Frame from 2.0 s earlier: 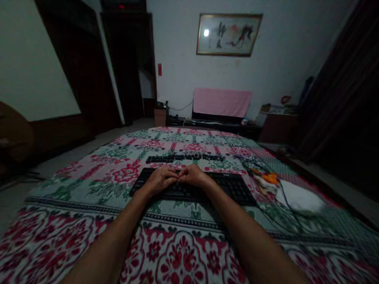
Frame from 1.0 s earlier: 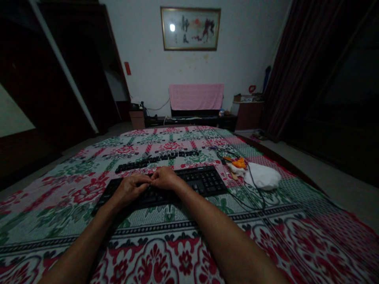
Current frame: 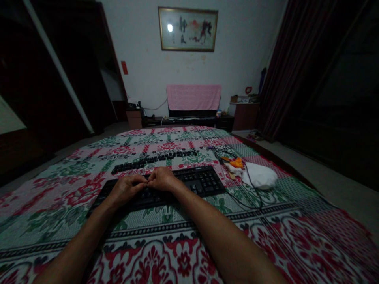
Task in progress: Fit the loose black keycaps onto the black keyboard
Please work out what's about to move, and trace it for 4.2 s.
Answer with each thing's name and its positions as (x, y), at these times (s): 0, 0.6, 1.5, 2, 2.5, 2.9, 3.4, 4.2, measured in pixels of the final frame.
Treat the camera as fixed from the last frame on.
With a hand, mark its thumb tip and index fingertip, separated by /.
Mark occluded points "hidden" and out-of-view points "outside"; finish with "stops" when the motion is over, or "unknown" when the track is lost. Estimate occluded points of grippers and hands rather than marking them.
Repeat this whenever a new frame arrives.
left hand: (147, 184)/(148, 185) (146, 184)/(148, 185) (146, 184)/(148, 185) (146, 185)/(147, 185) (145, 184)/(147, 184) (118, 174)/(116, 173) (114, 180)/(114, 181) (123, 175)/(125, 172)
right hand: (147, 185)/(149, 184) (147, 185)/(148, 183) (147, 184)/(148, 184) (148, 185)/(148, 184) (149, 185)/(149, 185) (166, 165)/(165, 164) (197, 162)/(201, 165) (183, 159)/(184, 163)

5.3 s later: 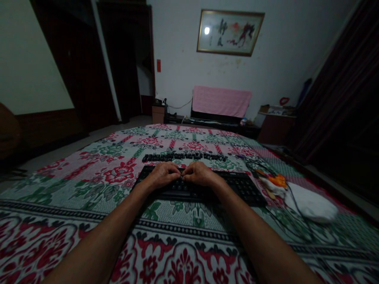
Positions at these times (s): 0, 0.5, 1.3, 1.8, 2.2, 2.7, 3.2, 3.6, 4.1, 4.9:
black keycap: hidden hidden hidden hidden (170, 156) (173, 160) (175, 163) (175, 165) (175, 165) (177, 170)
left hand: (179, 176)/(182, 176) (180, 176)/(181, 177) (164, 161)/(165, 160) (170, 158)/(172, 156) (170, 161)/(172, 160) unknown
right hand: (186, 178)/(182, 179) (185, 177)/(183, 177) (191, 164)/(188, 167) (191, 166)/(188, 168) stops

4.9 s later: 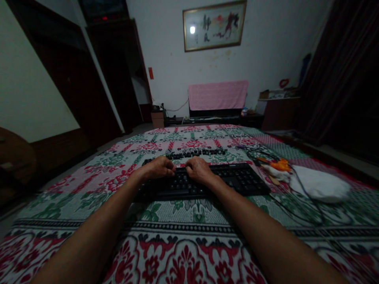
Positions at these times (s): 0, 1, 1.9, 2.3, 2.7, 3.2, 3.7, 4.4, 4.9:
right hand: (188, 167)/(186, 166) (188, 167)/(186, 167) (185, 166)/(182, 165) (177, 173)/(179, 177) (177, 175)/(178, 177) (177, 174)/(178, 177) (177, 175)/(178, 177) (179, 175)/(179, 178) (180, 175)/(176, 176)

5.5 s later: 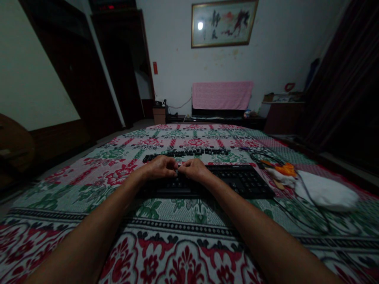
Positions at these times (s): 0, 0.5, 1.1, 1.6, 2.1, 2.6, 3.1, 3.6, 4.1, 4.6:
black keycap: hidden hidden hidden hidden hidden hidden hidden hidden (168, 155) (171, 171)
left hand: (176, 175)/(177, 172) (173, 176)/(176, 175) (174, 177)/(177, 176) (174, 177)/(177, 176) (176, 175)/(176, 176) (175, 171)/(175, 172) (162, 156)/(164, 154) (164, 160)/(167, 159) (167, 161)/(168, 159) (168, 175)/(172, 174)

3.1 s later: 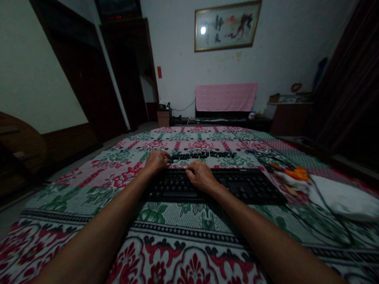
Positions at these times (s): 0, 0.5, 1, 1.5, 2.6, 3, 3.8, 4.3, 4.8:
black keycap: hidden hidden (173, 158) (176, 174) (177, 176) (178, 175) (178, 176) (179, 174) hidden
left hand: (168, 159)/(169, 156) (169, 162)/(172, 161) (173, 164)/(173, 162) (174, 178)/(177, 177) (175, 179)/(178, 176) (175, 180)/(178, 179) (175, 179)/(178, 179) (175, 179)/(178, 179) (162, 162)/(166, 161)
right hand: (188, 171)/(186, 172) (187, 170)/(186, 173) (188, 171)/(187, 172) (191, 172)/(186, 173) (185, 173)/(185, 173) (183, 174)/(183, 173) (177, 176)/(181, 173) (183, 172)/(182, 170) (183, 170)/(183, 171)

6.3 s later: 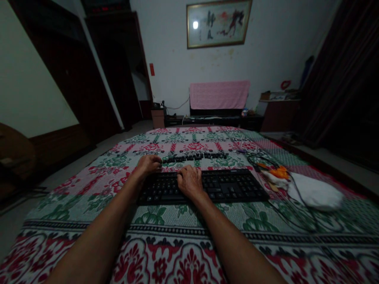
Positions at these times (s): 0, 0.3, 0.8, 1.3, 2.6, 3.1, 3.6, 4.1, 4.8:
black keycap: (160, 163) (161, 170) (169, 178) (172, 176) (169, 179) stops
left hand: (159, 165)/(161, 162) (160, 177)/(163, 168) (165, 184)/(171, 179) (166, 183)/(173, 178) (166, 183)/(172, 178) (167, 183)/(168, 184) stops
right hand: (180, 175)/(179, 174) (179, 175)/(179, 175) (180, 175)/(179, 174) (176, 176)/(177, 174) (171, 182)/(169, 180) stops

